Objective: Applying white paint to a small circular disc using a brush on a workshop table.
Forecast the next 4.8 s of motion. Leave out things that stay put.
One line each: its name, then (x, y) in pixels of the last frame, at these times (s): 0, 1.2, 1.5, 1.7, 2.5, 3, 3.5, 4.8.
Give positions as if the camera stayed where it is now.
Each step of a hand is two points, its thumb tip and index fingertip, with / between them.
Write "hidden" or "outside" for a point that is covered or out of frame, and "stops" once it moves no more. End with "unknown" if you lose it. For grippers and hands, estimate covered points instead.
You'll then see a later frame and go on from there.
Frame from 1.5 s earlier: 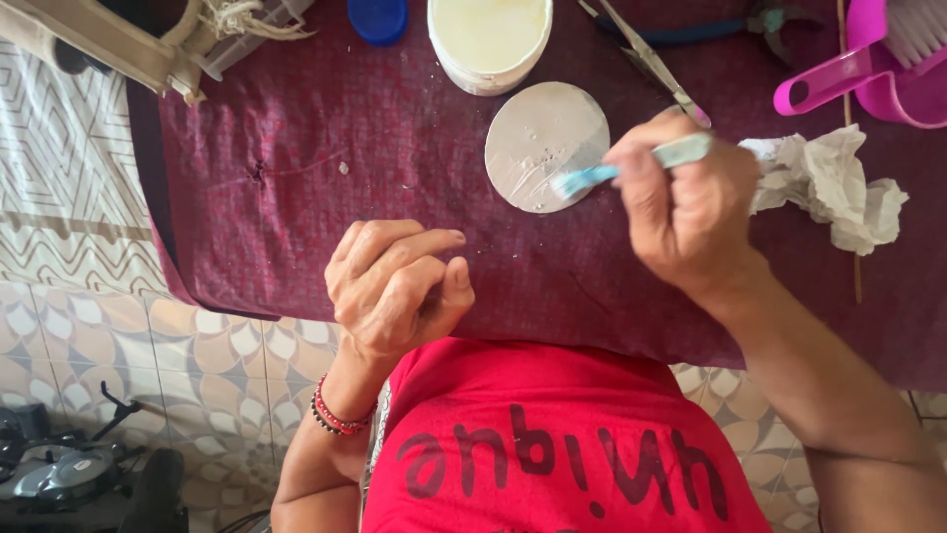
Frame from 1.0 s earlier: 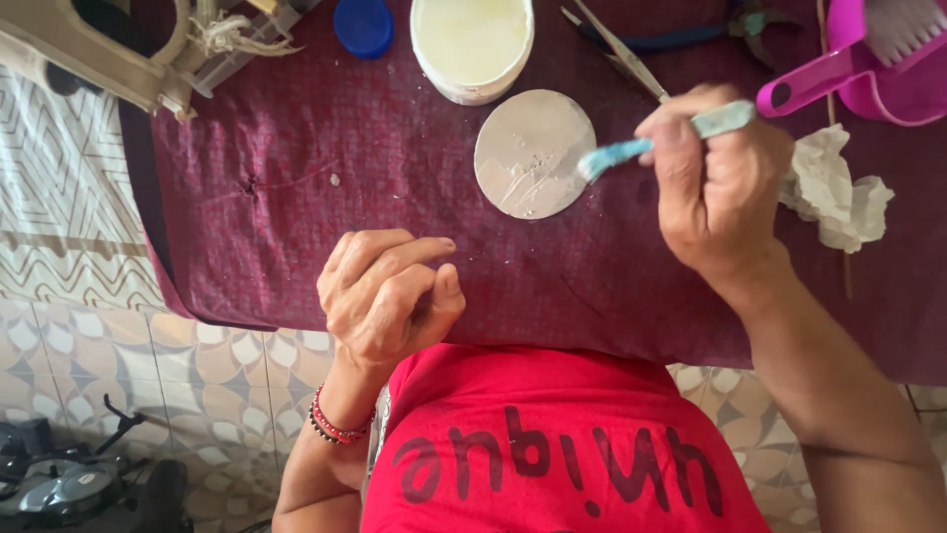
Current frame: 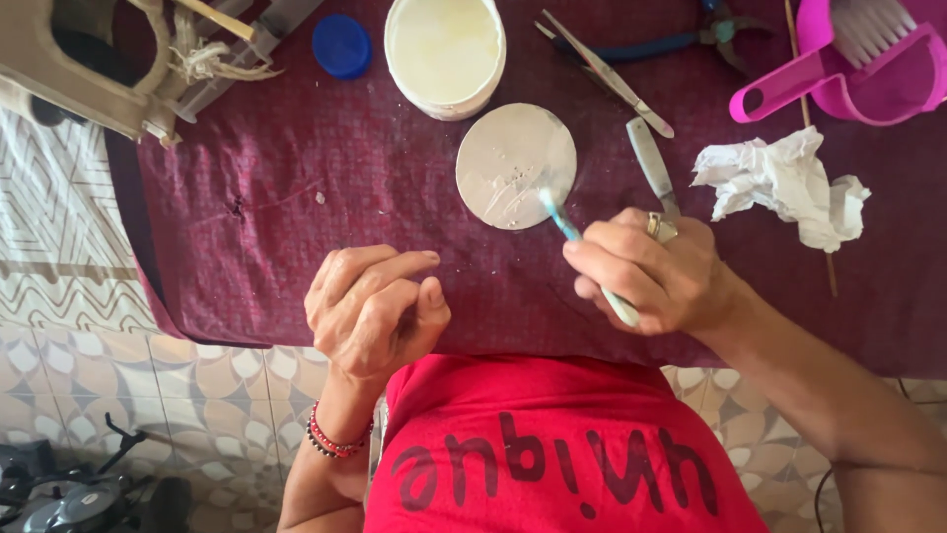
blue and pale green brush: (586, 258) (622, 182) (618, 184) (597, 177) (575, 206) (575, 189) (587, 200) (586, 265)
right hand: (582, 279)/(570, 247) (620, 189)/(607, 166) (613, 200)/(600, 172) (595, 202)/(584, 173) (573, 200)/(562, 203) (587, 186)/(577, 174) (599, 188)/(584, 189) (609, 232)/(603, 223)

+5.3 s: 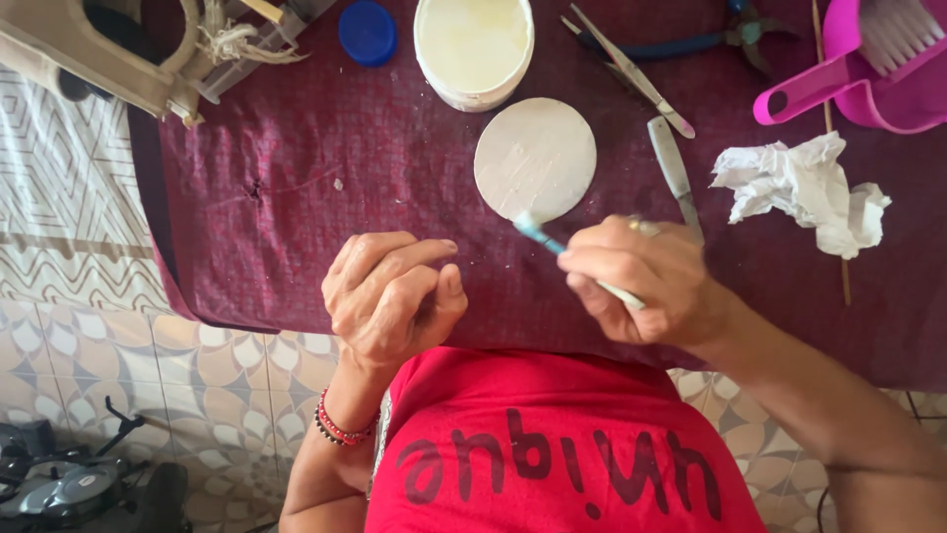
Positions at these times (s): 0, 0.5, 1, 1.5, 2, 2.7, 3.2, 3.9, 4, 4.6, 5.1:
blue and pale green brush: (579, 262) (600, 223) (587, 172) (626, 137) (651, 124) (622, 201) (694, 164) (725, 166) (724, 167) (758, 171) (568, 44)
small white disc with black knob: (536, 160) (536, 160) (536, 160) (536, 160) (536, 160) (536, 160) (536, 160) (536, 160) (545, 159) (551, 194) (446, 222)
left hand: (454, 267)/(438, 286) (451, 264)/(438, 285) (448, 269)/(426, 289) (448, 271)/(427, 288) (452, 267)/(426, 289) (451, 264)/(438, 287) (501, 252)/(439, 202) (581, 213)/(518, 113) (581, 216)/(523, 102) (572, 269)/(508, 124) (411, 351)/(415, 92)
right hand: (587, 266)/(580, 261) (602, 228)/(600, 210) (588, 190)/(577, 174) (624, 149)/(613, 131) (649, 140)/(637, 120) (633, 198)/(626, 187) (704, 166)/(689, 157) (741, 165)/(725, 150) (741, 168)/(725, 152) (791, 172)/(773, 153) (565, 29)/(560, 19)

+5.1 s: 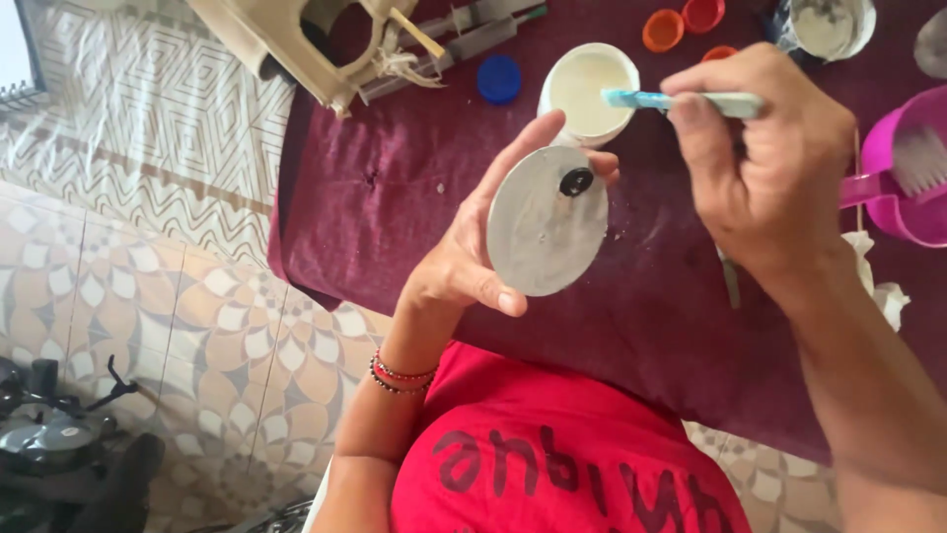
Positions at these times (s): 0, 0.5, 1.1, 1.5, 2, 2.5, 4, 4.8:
blue and pale green brush: (682, 102) (715, 65) (797, 41) (620, 280) (634, 267) (596, 286) (600, 347) (572, 300)
small white disc with black knob: (547, 221) (508, 218) (517, 211) (536, 227) (542, 236) (544, 240) (543, 243) (540, 250)
left hand: (516, 305)/(551, 117) (481, 302)/(497, 110) (497, 294)/(517, 122) (515, 316)/(516, 112) (517, 323)/(528, 119) (524, 324)/(526, 116) (507, 326)/(543, 131) (480, 310)/(547, 131)
right hand: (687, 90)/(676, 86) (752, 32)/(722, 50) (846, 4)/(805, 32) (643, 276)/(629, 278) (641, 297)/(631, 272) (602, 324)/(597, 297) (618, 381)/(586, 342) (594, 330)/(568, 304)

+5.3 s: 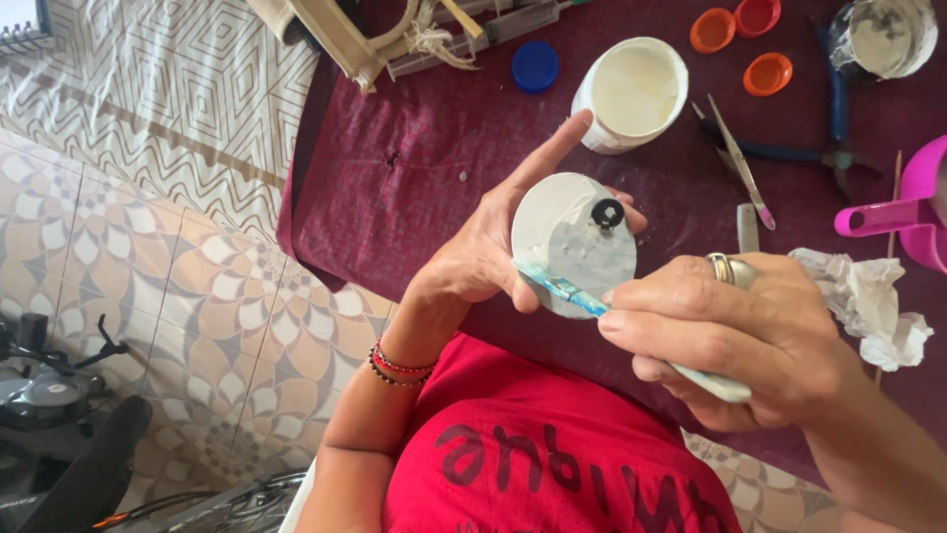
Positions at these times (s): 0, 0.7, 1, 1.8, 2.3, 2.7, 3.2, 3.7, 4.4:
blue and pale green brush: (624, 326) (656, 356) (766, 305) (701, 190) (747, 112) (733, 103) (815, 77) (699, 268) (719, 293)
small white disc with black knob: (574, 246) (572, 230) (561, 211) (535, 199) (528, 191) (531, 192) (534, 191) (536, 198) (535, 206)
left hand: (519, 307)/(585, 117) (527, 300)/(571, 102) (542, 301)/(529, 77) (544, 299)/(449, 79) (538, 295)/(453, 75) (535, 293)/(470, 78) (535, 295)/(482, 78) (527, 305)/(492, 80) (523, 308)/(484, 81)
right hand: (646, 353)/(610, 326) (670, 383)/(640, 360) (819, 322)/(746, 311) (730, 161)/(697, 180) (752, 112)/(742, 102) (747, 94)/(728, 93) (862, 43)/(831, 59) (719, 268)/(702, 282) (740, 326)/(710, 292)

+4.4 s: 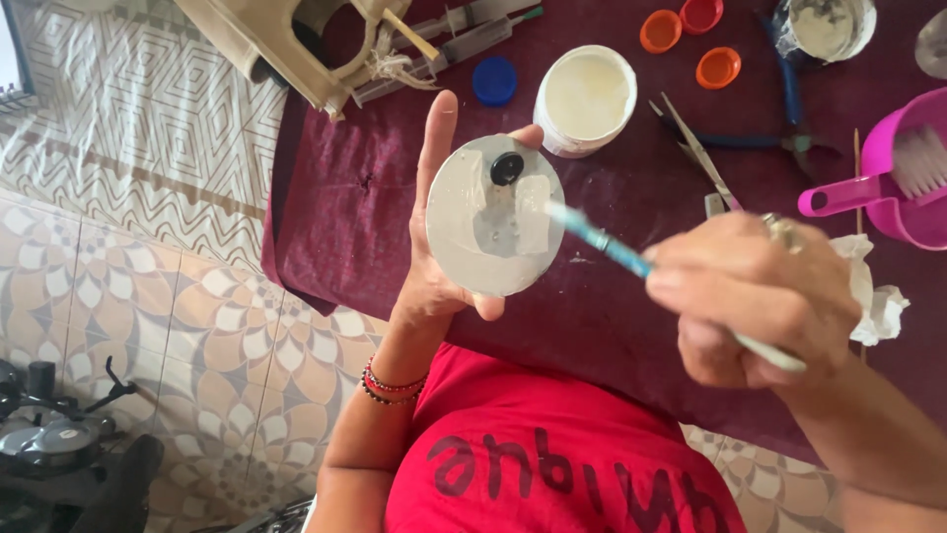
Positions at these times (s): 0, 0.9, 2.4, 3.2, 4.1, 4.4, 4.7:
blue and pale green brush: (669, 284) (603, 317) (649, 264) (641, 241) (661, 318) (689, 213) (613, 327)
small white disc with black knob: (494, 215) (481, 207) (480, 199) (491, 209) (524, 232) stops
left hand: (488, 315)/(438, 100) (473, 308)/(423, 97) (472, 298)/(427, 92) (476, 310)/(435, 95) (521, 325)/(461, 107) (522, 329)/(464, 109) (529, 325)/(466, 110)
right hand: (688, 314)/(662, 284) (614, 349)/(593, 321) (684, 281)/(656, 258) (658, 274)/(634, 246) (694, 324)/(656, 314) (713, 240)/(690, 214) (631, 341)/(612, 327)

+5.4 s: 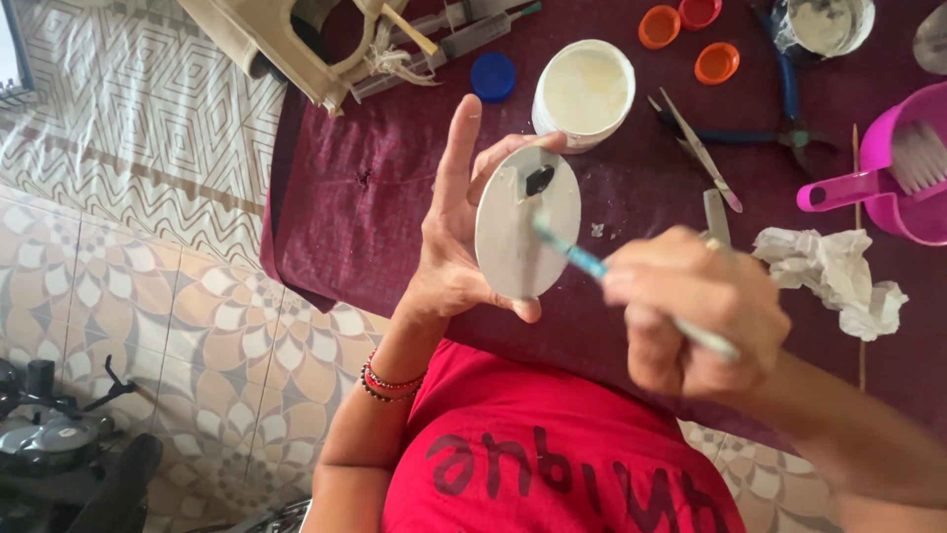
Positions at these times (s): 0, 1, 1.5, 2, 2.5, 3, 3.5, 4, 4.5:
blue and pale green brush: (630, 287) (645, 281) (607, 334) (662, 273) (648, 245) (703, 213) (799, 94) (718, 62) (642, 80)
small white disc with black knob: (528, 222) (510, 216) (499, 211) (499, 203) (481, 194) (492, 205) (502, 194) (507, 194) (511, 194)
left hand: (526, 316)/(465, 100) (499, 313)/(467, 98) (491, 307)/(462, 95) (492, 302)/(452, 91) (472, 292)/(433, 86) (477, 302)/(443, 90) (513, 283)/(479, 103) (520, 279)/(490, 116) (524, 280)/(497, 111)
right hand: (647, 309)/(621, 283) (671, 299)/(659, 272) (629, 339)/(606, 335) (684, 277)/(651, 261) (675, 260)/(658, 241) (736, 229)/(706, 211) (887, 60)/(823, 82) (738, 38)/(700, 53) (636, 78)/(631, 70)

